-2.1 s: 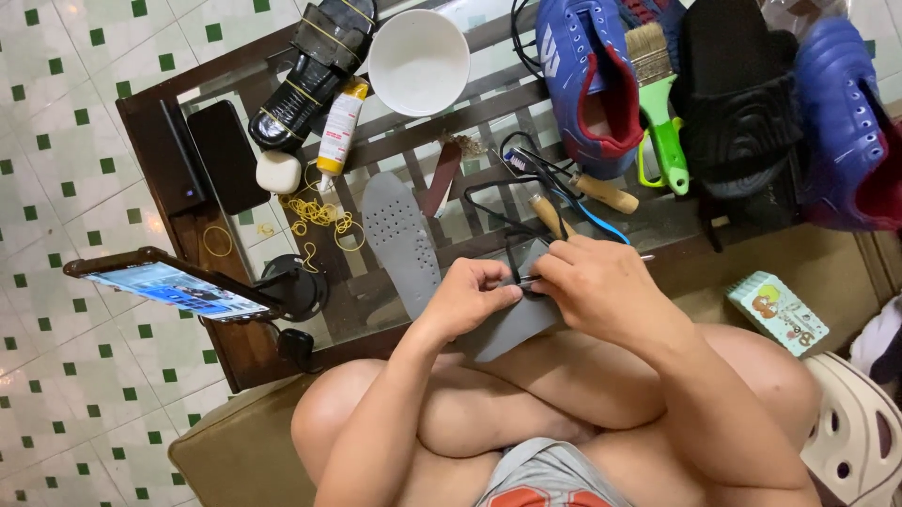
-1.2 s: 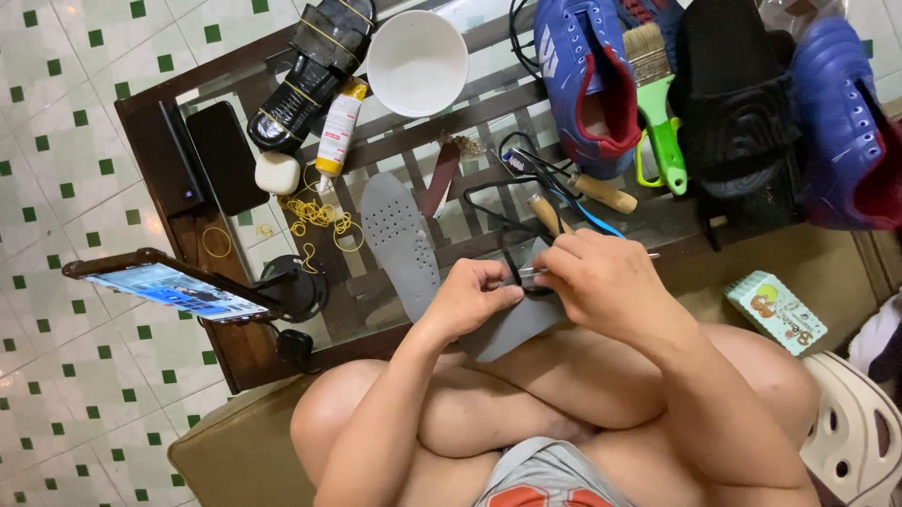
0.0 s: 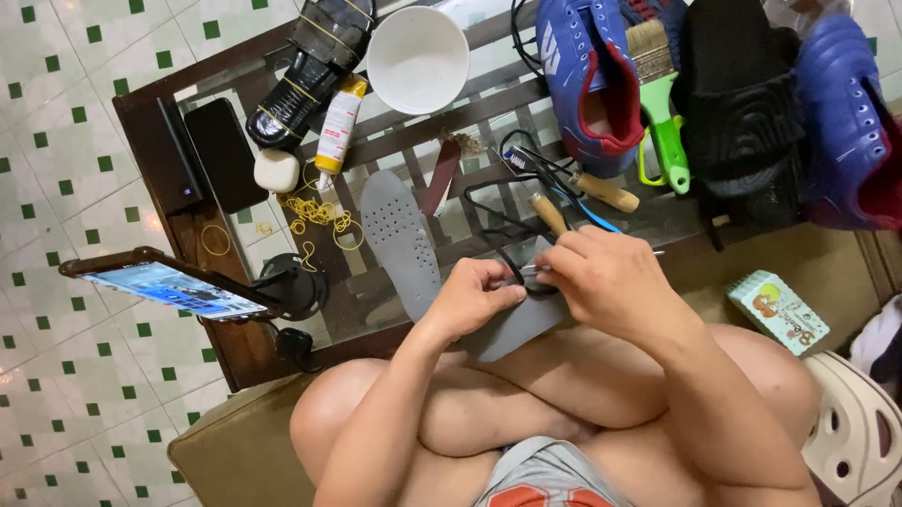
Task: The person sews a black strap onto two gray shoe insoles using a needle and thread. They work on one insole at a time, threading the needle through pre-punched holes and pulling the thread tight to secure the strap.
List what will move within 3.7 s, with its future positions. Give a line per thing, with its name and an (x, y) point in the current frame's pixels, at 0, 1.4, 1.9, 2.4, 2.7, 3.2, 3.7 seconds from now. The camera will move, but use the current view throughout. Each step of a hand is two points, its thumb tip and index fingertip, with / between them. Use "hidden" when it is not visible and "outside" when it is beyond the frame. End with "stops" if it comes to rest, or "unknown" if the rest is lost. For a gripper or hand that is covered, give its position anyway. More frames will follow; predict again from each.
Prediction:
right hand: (539, 266)/(557, 269) (543, 277)/(561, 276) (532, 267)/(552, 287) (543, 262)/(558, 265) (535, 275)/(558, 279) (538, 256)/(552, 278) (543, 271)/(565, 271)

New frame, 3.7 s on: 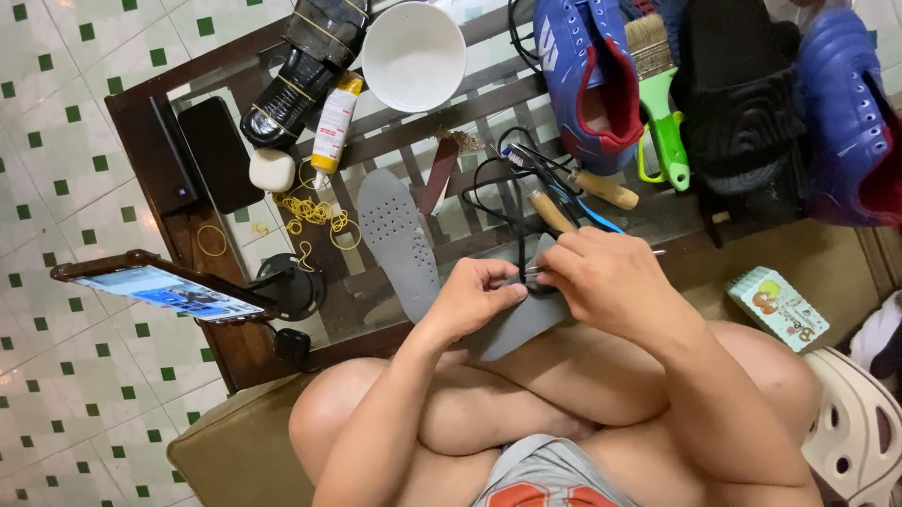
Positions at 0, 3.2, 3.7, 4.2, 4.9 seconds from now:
gray insole with white underside: (519, 307) (531, 341) (509, 258) (503, 275) (504, 279)
black shoelace strap: (517, 230) (497, 283) (484, 222) (462, 235) (487, 233)
thin metal needle tool: (592, 265) hidden hidden hidden (549, 262)
left hand: (518, 292)/(524, 289) (496, 340)/(522, 297) (481, 267)/(484, 257) (467, 277)/(479, 282) (478, 274)/(472, 236)

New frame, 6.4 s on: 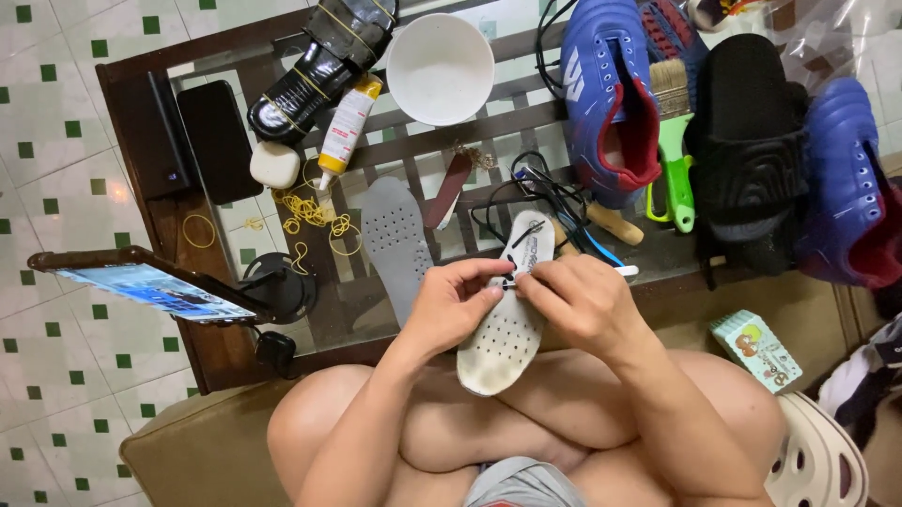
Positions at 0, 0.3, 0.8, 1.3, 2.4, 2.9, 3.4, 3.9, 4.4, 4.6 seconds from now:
left hand: (498, 293)/(510, 266) (496, 294)/(510, 271) (495, 294)/(509, 269) (499, 298)/(513, 271) (499, 296)/(512, 268) (484, 280)/(496, 253) (486, 282)/(497, 252) (491, 288)/(500, 259) stops
right hand: (524, 281)/(519, 279) (521, 283)/(517, 277) (519, 278)/(527, 276) (523, 283)/(517, 282) (543, 275)/(530, 291) (618, 235)/(606, 256) (572, 268)/(554, 258) (535, 286)/(534, 267) (534, 284)/(526, 262) (535, 284)/(525, 263)

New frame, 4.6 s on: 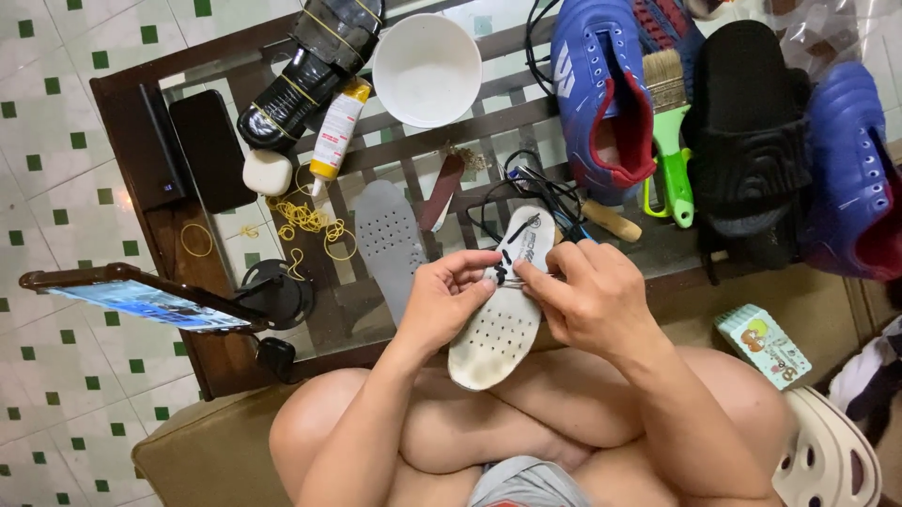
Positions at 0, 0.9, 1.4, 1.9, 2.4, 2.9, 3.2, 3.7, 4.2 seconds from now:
gray insole with white underside: (506, 300) (509, 308) (515, 311) stops
black shoelace strap: (503, 251) (511, 259) (519, 262) (522, 262) stops
thin metal needle tool: (552, 284) (557, 290) (564, 294) (565, 293) (562, 288) (565, 301) (566, 298) (563, 289) (569, 300)
left hand: (489, 285)/(496, 257) (502, 301)/(508, 275) (507, 305)/(513, 273) (507, 303)/(515, 272) (507, 305)/(515, 275) (506, 304)/(513, 270) (507, 304)/(515, 271) (512, 304)/(520, 275) (507, 301)/(512, 268)
right hand: (528, 280)/(517, 258) (528, 284)/(537, 296) (541, 291)/(542, 291) (533, 282)/(549, 302) (541, 281)/(538, 293) (531, 298)/(545, 297) (529, 290)/(544, 303) (545, 283)/(543, 294) (540, 294)/(547, 293)

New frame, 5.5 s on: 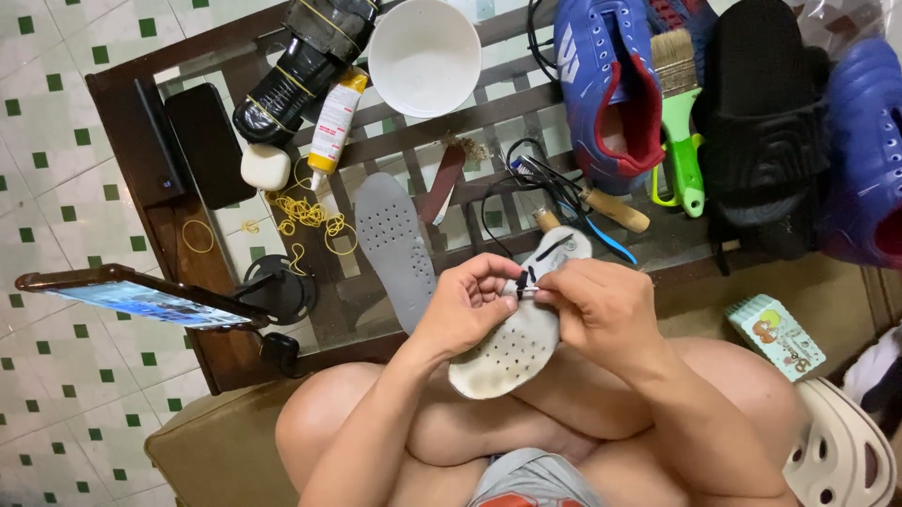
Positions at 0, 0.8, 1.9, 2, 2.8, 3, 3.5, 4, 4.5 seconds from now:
gray insole with white underside: (521, 314) (519, 314) (532, 323) (532, 323) (522, 333) (523, 346) (516, 361) (529, 346) (530, 336)
black shoelace strap: (533, 263) (530, 268) (540, 269) (542, 268) (533, 281) (533, 293) (517, 303) (543, 289) (548, 283)
thin metal needle tool: (567, 290) (570, 301) (580, 282) (582, 281) (588, 321) (584, 361) (625, 378) (596, 376) (603, 375)
left hand: (512, 302)/(520, 271) (508, 299)/(516, 263) (519, 307)/(521, 269) (517, 313)/(521, 293) (521, 324)/(517, 280) (518, 334)/(518, 295) (509, 345)/(506, 309) (510, 333)/(518, 291) (516, 322)/(522, 276)
right hand: (537, 281)/(542, 296) (542, 299)/(553, 295) (563, 277)/(555, 287) (574, 290)/(565, 279) (564, 311)/(564, 312) (559, 350)/(560, 347) (602, 379)/(609, 366) (580, 381)/(579, 367) (574, 372)/(576, 360)

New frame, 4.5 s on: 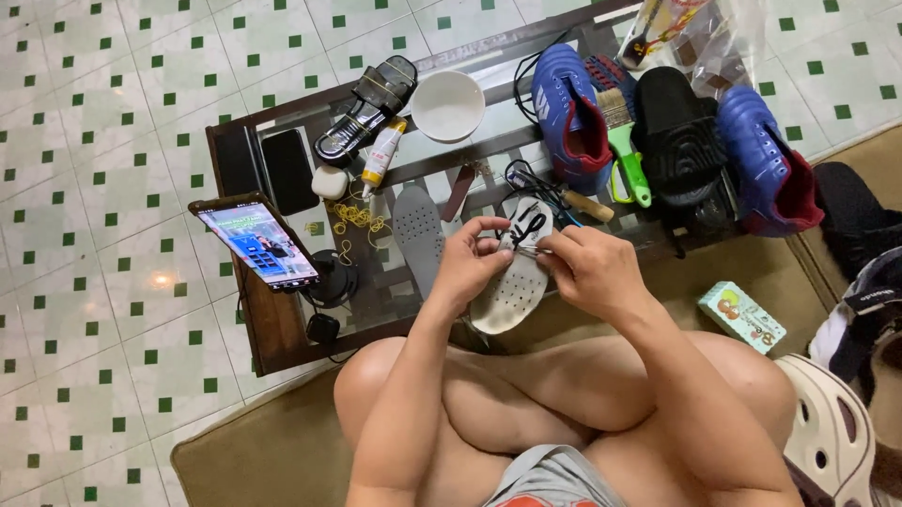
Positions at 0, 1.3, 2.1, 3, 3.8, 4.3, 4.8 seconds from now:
gray insole with white underside: (516, 269) (511, 263) (512, 258) (513, 266) (507, 249) (512, 248) (517, 251)
right hand: (542, 256)/(543, 250) (525, 251)/(532, 250) (536, 243)/(523, 242) (537, 226)/(527, 235) (532, 248)/(534, 242) (526, 248)/(530, 246) (530, 241)/(533, 246)

